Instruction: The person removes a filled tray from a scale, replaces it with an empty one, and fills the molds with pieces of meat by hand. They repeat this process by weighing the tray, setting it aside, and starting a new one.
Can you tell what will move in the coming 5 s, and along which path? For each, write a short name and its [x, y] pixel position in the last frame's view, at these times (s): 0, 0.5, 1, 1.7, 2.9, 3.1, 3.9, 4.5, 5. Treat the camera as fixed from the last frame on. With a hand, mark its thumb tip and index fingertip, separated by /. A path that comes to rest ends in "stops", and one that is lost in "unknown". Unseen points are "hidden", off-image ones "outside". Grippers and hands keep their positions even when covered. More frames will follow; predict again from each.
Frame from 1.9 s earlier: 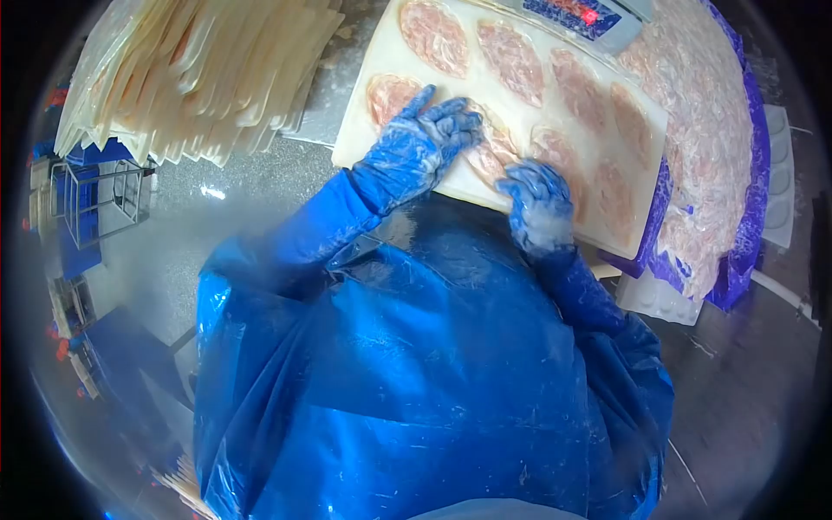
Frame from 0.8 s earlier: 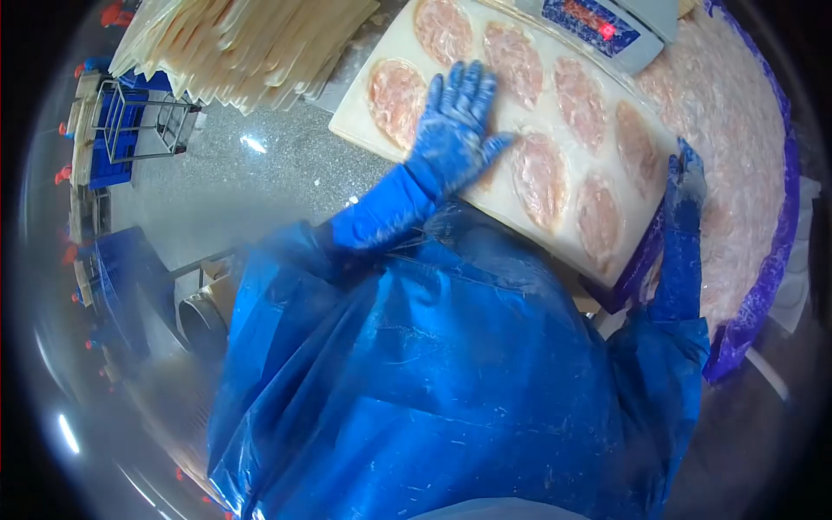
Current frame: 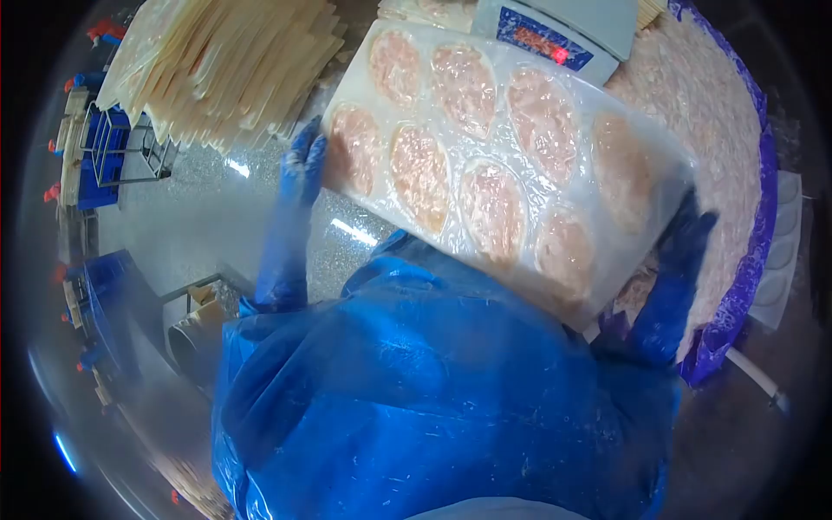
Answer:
white mold tray filled with meat: [490, 149] [537, 38] [582, 2] outside hidden hidden hidden hidden hidden
handful of raw meat: hidden hidden hidden hidden [646, 207] [656, 208] [541, 117] [552, 157] [550, 165]
left hand: [324, 139]/[316, 118] [325, 10]/outside outside [140, 161]/[160, 120] [646, 203]/[649, 190] [655, 187]/[659, 180] [497, 145]/[523, 139] [503, 136]/[512, 136] [446, 133]/[452, 118]
right hand: [695, 194]/[671, 170] [685, 144]/[675, 128] [685, 118]/[688, 109] outside [637, 221]/[657, 202] [678, 204]/[683, 202] [547, 176]/[548, 159] [592, 163]/[595, 148] [476, 137]/[475, 117]

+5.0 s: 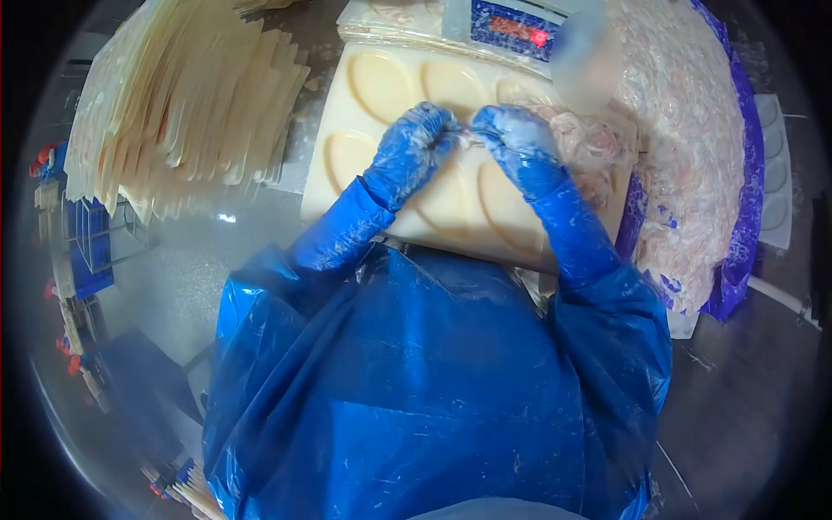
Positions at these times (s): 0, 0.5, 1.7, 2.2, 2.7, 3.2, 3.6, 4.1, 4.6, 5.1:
raw meat piece: [465, 134] [448, 128] [381, 90] stops
raw meat piece: hidden hidden [527, 121] [439, 154] [427, 172] [366, 176] [359, 187] [372, 176] [366, 164] [372, 181]
left hand: [450, 143]/[453, 126] [415, 129]/[418, 112] [513, 117]/[515, 96] [407, 137]/[426, 132] [412, 178]/[413, 161] [330, 188]/[339, 167] [325, 190]/[340, 167] [335, 187]/[349, 164] [355, 176]/[358, 133] [374, 167]/[364, 120]
right hand: [479, 139]/[473, 120] [447, 114]/[436, 101] [542, 119]/[542, 108] [520, 120]/[511, 114] [428, 166]/[422, 161] [388, 162]/[388, 144] [365, 156]/[364, 146] [414, 129]/[409, 119] [379, 233]/[368, 187] [550, 153]/[549, 143]

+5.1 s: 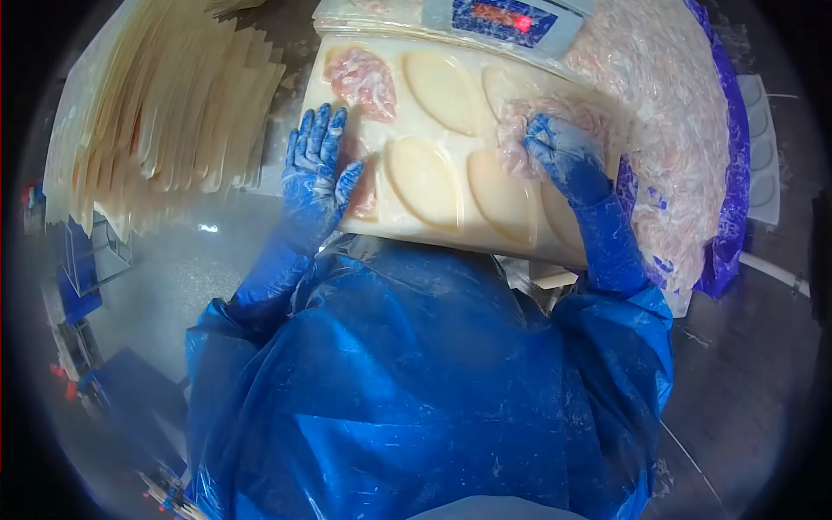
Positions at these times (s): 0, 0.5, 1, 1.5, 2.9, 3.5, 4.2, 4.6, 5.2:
raw meat piece: [520, 146] [502, 147] [437, 191] [408, 195] [448, 191] stops
raw meat piece: hidden hidden hidden hidden [557, 232] [504, 201] [504, 197] [517, 207] [526, 204]
left hand: [358, 163]/[346, 113] [345, 159]/[337, 121] [342, 166]/[333, 128] [385, 181]/[408, 170] [525, 214]/[528, 191] [473, 157]/[490, 148] [465, 216]/[484, 193] [471, 216]/[502, 179] [490, 228]/[505, 184]
right hand: [540, 139]/[539, 130] [508, 144]/[515, 143] [469, 163]/[463, 147] [439, 201]/[433, 187] [559, 175]/[549, 169] [513, 228]/[520, 217] [501, 243]/[502, 219] [500, 246]/[505, 209] [505, 241]/[509, 197]

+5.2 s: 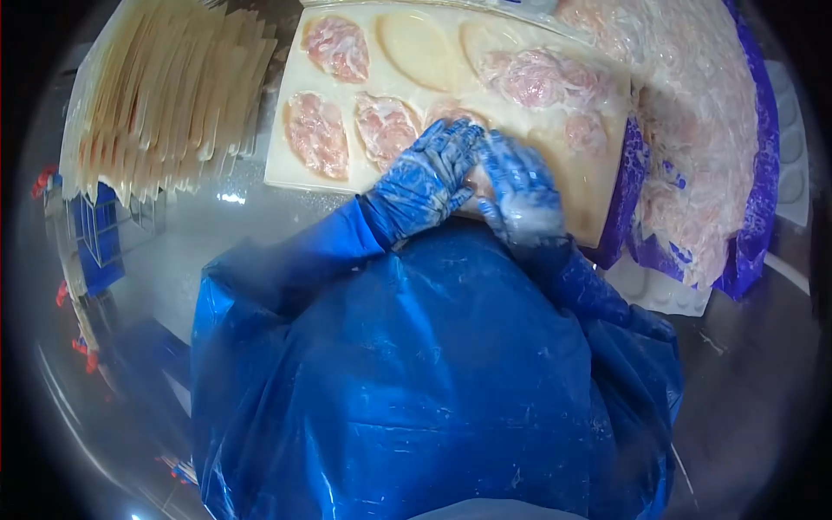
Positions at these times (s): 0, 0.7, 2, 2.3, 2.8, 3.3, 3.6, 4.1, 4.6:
raw meat piece: [468, 149] [486, 164] stops
raw meat piece: [585, 133] [582, 133] [564, 186] [577, 197] [565, 172] [551, 163] [546, 166] [558, 178] [558, 178]
left hand: [466, 189]/[481, 141] [441, 141]/[426, 88] [519, 174]/[541, 157] [586, 214]/[579, 177] [553, 176]/[563, 135] [499, 171]/[494, 119] [434, 146]/[392, 94] [471, 113]/[449, 56] [523, 62]/[519, 46]
right hand: [483, 204]/[486, 156] [597, 155]/[600, 130] [581, 204]/[583, 183] [592, 187]/[593, 177] [632, 171]/[633, 144] [552, 232]/[552, 183] [531, 193]/[536, 130] [532, 76]/[532, 55] [550, 71]/[555, 57]

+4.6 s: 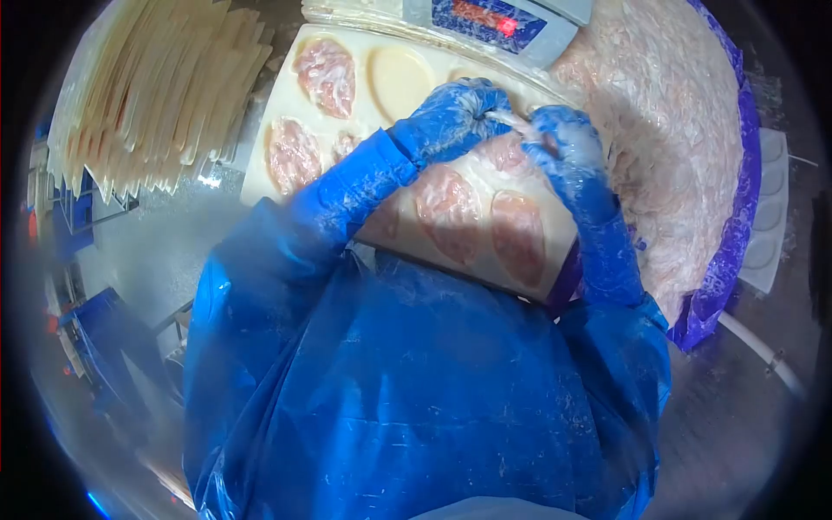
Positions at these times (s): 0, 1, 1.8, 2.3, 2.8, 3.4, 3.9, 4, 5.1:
raw meat piece: [516, 125] [431, 77] [407, 92] [400, 87] stops
raw meat piece: hidden hidden hidden hidden [496, 149] [508, 155] [509, 132] [500, 134] [493, 128]
left hand: [505, 126]/[505, 107] [405, 51]/[417, 33] [359, 98]/[388, 81] [474, 149]/[469, 94] [475, 135]/[475, 91] [498, 121]/[499, 109] [488, 155]/[508, 126] [474, 140]/[495, 115] [456, 112]/[469, 104]
right hand: [529, 138]/[538, 124] [480, 90]/[486, 64] [440, 115]/[422, 93] [512, 143]/[505, 123] [520, 162]/[522, 146] [515, 140]/[521, 127] [555, 102]/[542, 80] [553, 107]/[539, 83] [504, 154]/[497, 147]

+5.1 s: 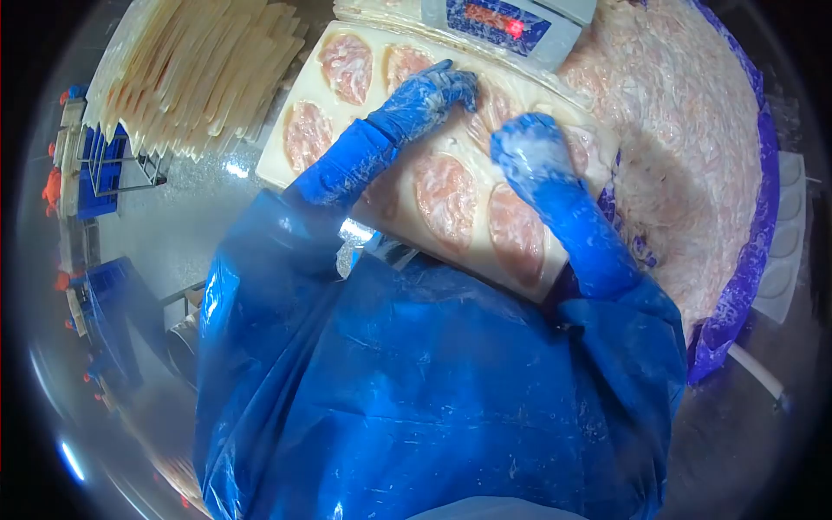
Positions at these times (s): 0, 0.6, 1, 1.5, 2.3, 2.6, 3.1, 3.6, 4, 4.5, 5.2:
raw meat piece: [580, 152] [573, 164] [573, 164] [581, 156] [578, 167] [566, 154] [541, 126] [559, 148] [559, 148] [559, 148] hidden
left hand: [461, 105]/[474, 99] [526, 174]/[544, 141] [545, 163]/[541, 134] [571, 146]/[570, 128] [563, 176]/[580, 160] [541, 157]/[568, 130] [538, 132]/[533, 76] [439, 69]/[434, 28] [397, 71]/[395, 36] outside outside
right hand: [504, 147]/[499, 141] [609, 190]/[610, 175] [630, 166]/[638, 148] [627, 164]/[632, 158] [657, 199]/[666, 182] [550, 190]/[579, 146] [535, 157]/[557, 111] [578, 178]/[606, 147] [475, 186]/[479, 133] [517, 155]/[526, 130] [493, 82]/[501, 57]

